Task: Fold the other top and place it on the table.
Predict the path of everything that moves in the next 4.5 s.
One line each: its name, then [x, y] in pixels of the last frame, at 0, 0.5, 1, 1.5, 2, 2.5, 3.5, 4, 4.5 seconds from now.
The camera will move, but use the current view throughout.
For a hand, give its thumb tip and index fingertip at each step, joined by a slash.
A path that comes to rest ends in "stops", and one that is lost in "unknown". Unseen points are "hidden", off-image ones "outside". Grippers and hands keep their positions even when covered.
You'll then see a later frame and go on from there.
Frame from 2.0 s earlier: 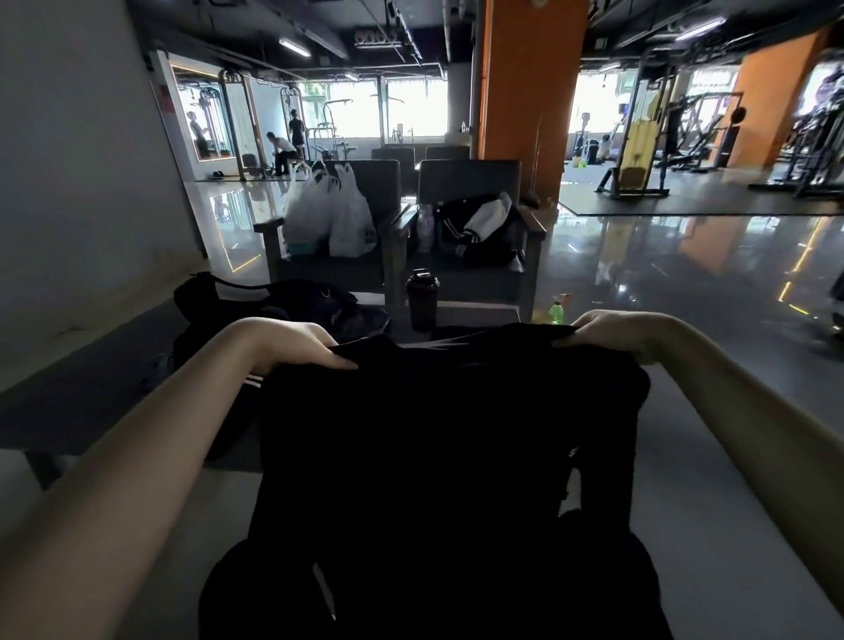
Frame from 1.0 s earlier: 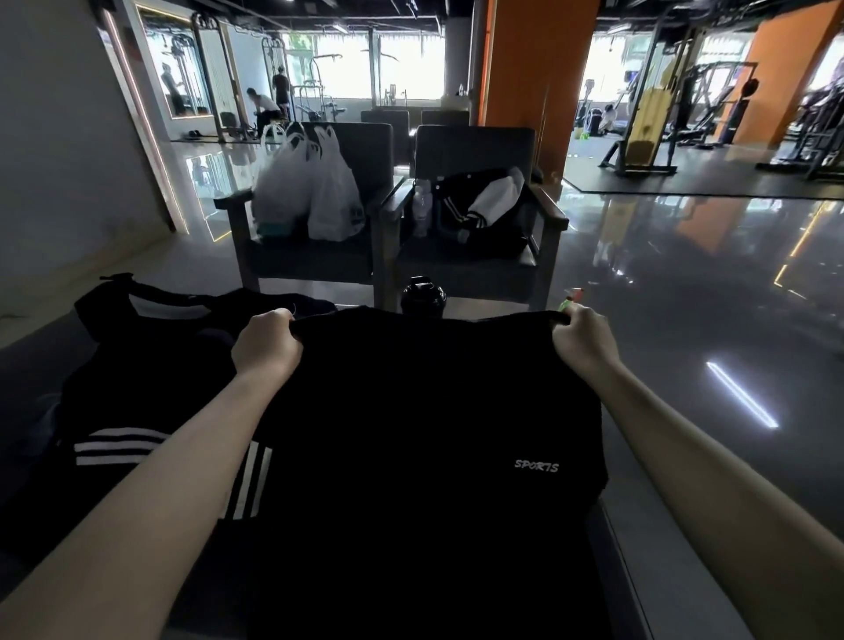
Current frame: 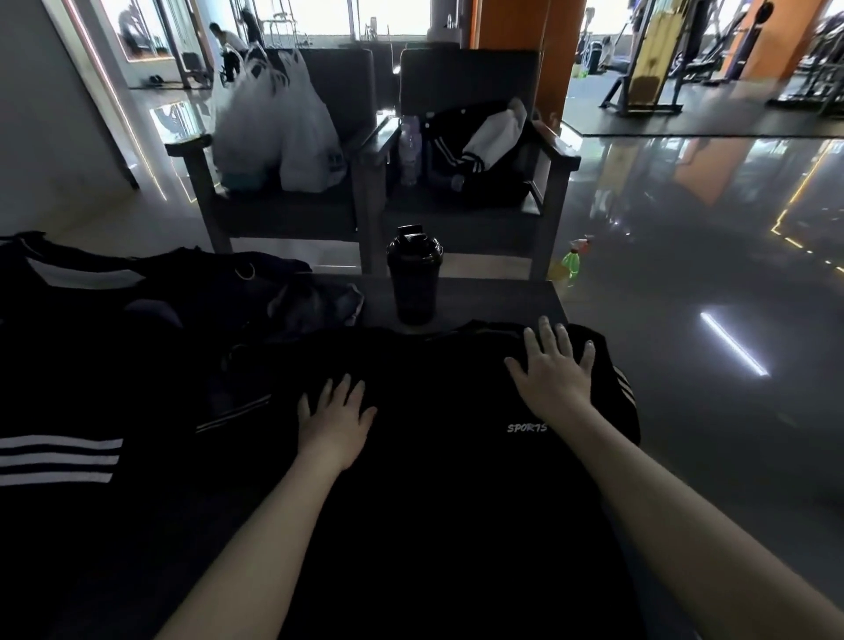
black SPORTS T-shirt: [442, 475] [432, 515] [423, 540] [425, 571] [433, 577] [428, 600] [420, 530] [419, 570] outside
left hand: [373, 403]/[359, 378] [350, 517]/[330, 477] [278, 560]/[264, 512] outside outside outside [256, 589]/[205, 571] outside outside
right hand: [508, 355]/[527, 325] [500, 522]/[503, 475] [504, 572]/[508, 508] outside/[594, 628] outside outside [601, 595]/[628, 546] outside outside

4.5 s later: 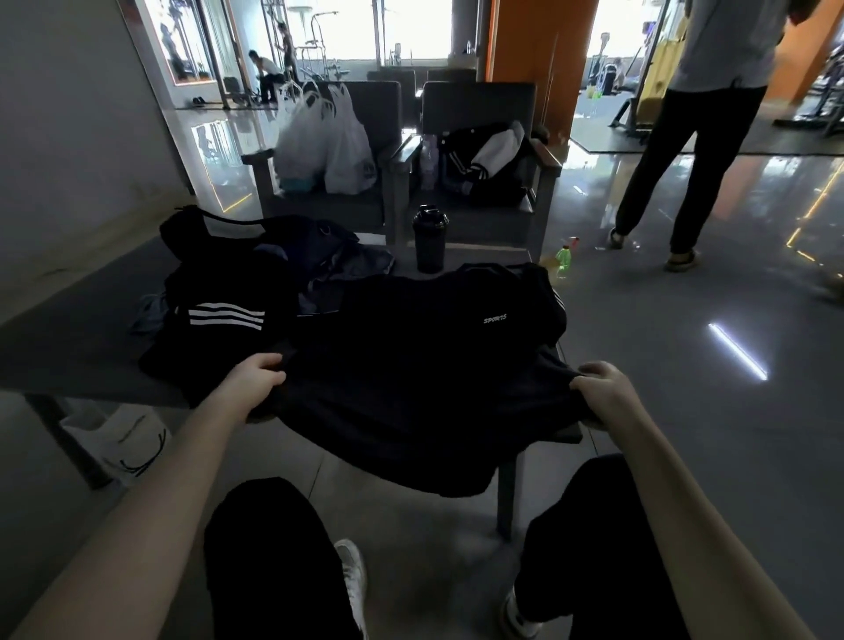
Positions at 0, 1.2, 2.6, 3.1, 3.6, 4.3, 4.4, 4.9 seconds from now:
black SPORTS T-shirt: [429, 369] [424, 377] [428, 349] stops
left hand: [280, 375]/[283, 359] [258, 360]/[259, 367] [316, 313]/[311, 318] [325, 336]/[311, 341] [306, 366]/[290, 377] [362, 382]/[352, 360] [365, 380]/[353, 360] [407, 394]/[395, 373]
right hand: [575, 386]/[571, 370] [577, 421]/[570, 378] [545, 327]/[548, 342] [554, 358]/[560, 361] [548, 393]/[556, 388] [548, 391]/[555, 380] [549, 393]/[565, 385] [549, 423]/[562, 424]

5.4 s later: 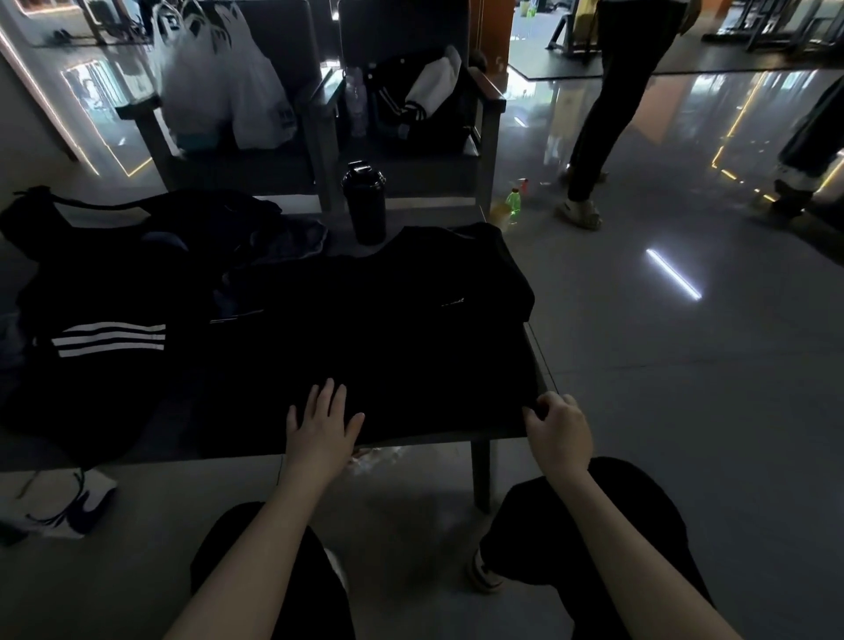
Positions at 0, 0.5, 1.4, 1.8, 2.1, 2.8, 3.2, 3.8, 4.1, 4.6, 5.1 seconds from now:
black SPORTS T-shirt: [380, 350] [389, 346] [391, 348] [392, 351] [392, 346] [402, 340] [400, 347] [383, 357] [370, 360] [372, 364] [371, 367]
left hand: [357, 409]/[339, 380] [355, 407]/[336, 380] [451, 338]/[442, 311] [472, 291]/[466, 267] [471, 285]/[467, 269] [459, 238]/[458, 244] [438, 272]/[429, 250] [347, 303]/[337, 291] [306, 301]/[304, 302] [282, 306]/[268, 309] [242, 296]/[239, 305]
right hand: [528, 403]/[537, 402] [572, 399]/[567, 388] [539, 331]/[532, 344] [527, 300]/[519, 306] [536, 289]/[541, 280] [496, 306]/[491, 299] [480, 299]/[477, 286] [420, 306]/[419, 281] [368, 317]/[368, 296] [351, 317]/[356, 300] [352, 321]/[357, 300]

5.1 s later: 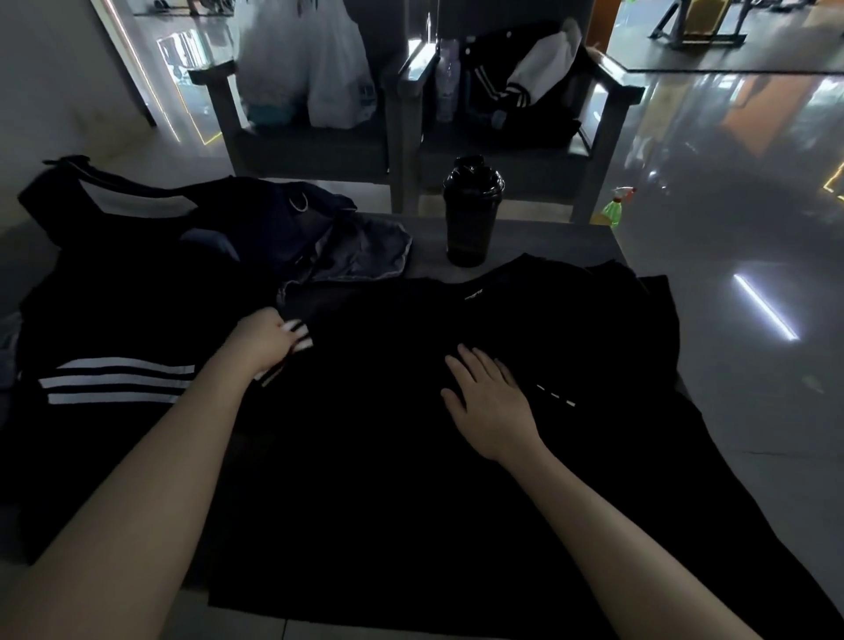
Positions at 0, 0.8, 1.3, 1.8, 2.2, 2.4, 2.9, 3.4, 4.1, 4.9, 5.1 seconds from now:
black SPORTS T-shirt: [462, 455] [469, 450] [465, 441] [471, 444] [485, 443] [490, 459] [511, 480] [508, 469] [492, 511] [473, 482] [477, 448]
left hand: [300, 329]/[294, 338] [369, 392]/[366, 368] [380, 408]/[363, 413] [316, 396]/[303, 368] [348, 439]/[342, 390] [372, 515]/[359, 456] [322, 588]/[334, 505] [260, 561]/[277, 539] [192, 575]/[215, 552] [216, 397]/[220, 391] [246, 340]/[251, 339]
right hand: [444, 385]/[450, 350] [444, 378]/[445, 354] [377, 341]/[382, 355] [408, 352]/[414, 323] [405, 416]/[407, 384] [425, 468]/[434, 413] outside/[517, 526] outside/[588, 581] outside [771, 460]/[754, 447] [748, 400]/[732, 389]

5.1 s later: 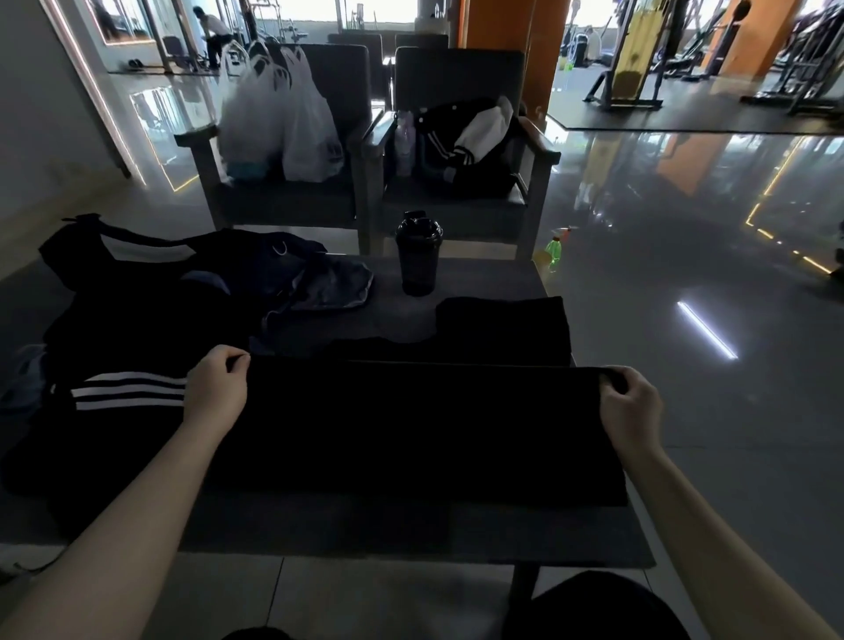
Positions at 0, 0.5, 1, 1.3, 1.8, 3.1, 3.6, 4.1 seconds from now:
black SPORTS T-shirt: [419, 425] [431, 395] [429, 401] [420, 406] [423, 419] [435, 473] [444, 474] [441, 468]
left hand: [241, 352]/[244, 353] [280, 317]/[279, 321] [355, 362]/[349, 341] [348, 401]/[337, 376] [344, 424]/[328, 395] [316, 464]/[333, 431] [373, 525]/[369, 478] [374, 447]/[348, 404]
right hand: [604, 377]/[596, 371] [586, 326]/[582, 326] [534, 362]/[536, 346] [464, 431]/[466, 401] [464, 447]/[465, 411] [443, 515]/[450, 461] [443, 516]/[450, 462] [446, 526]/[448, 463]

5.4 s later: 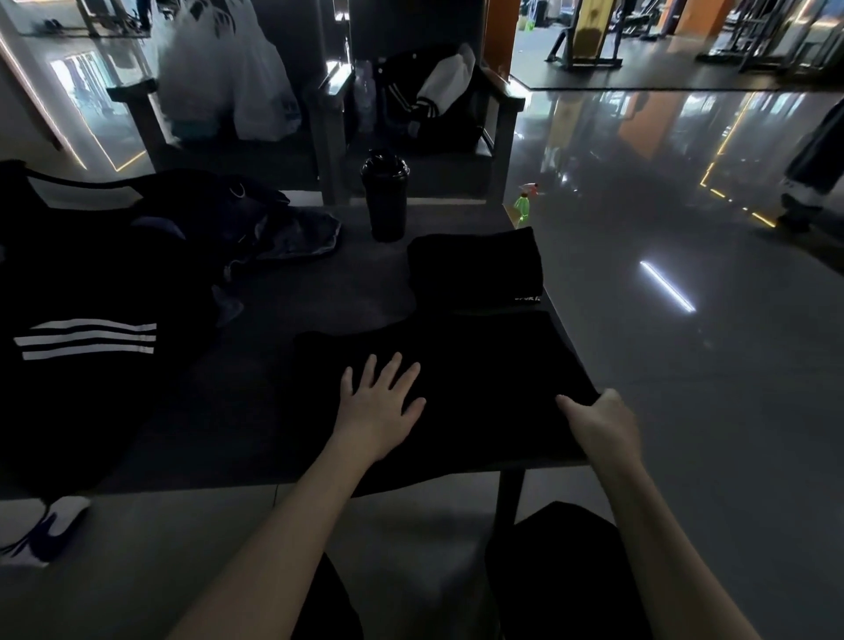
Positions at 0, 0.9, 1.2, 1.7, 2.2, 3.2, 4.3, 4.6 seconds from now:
black SPORTS T-shirt: [435, 399] [406, 400] [402, 398] [374, 415] [337, 419] [330, 378] [310, 356] [312, 357]
left hand: [421, 396]/[415, 358] [414, 360]/[401, 334] [446, 384]/[447, 352] [366, 382]/[364, 359] [309, 373]/[308, 348] [294, 341]/[288, 319] [306, 431]/[310, 419] [299, 384]/[314, 377]
right hand: [561, 396]/[588, 406] [470, 433]/[453, 411] [481, 398]/[477, 373] [466, 389]/[443, 361] [388, 356]/[385, 326] [360, 371]/[355, 347] [360, 355]/[357, 369] [347, 392]/[345, 377]

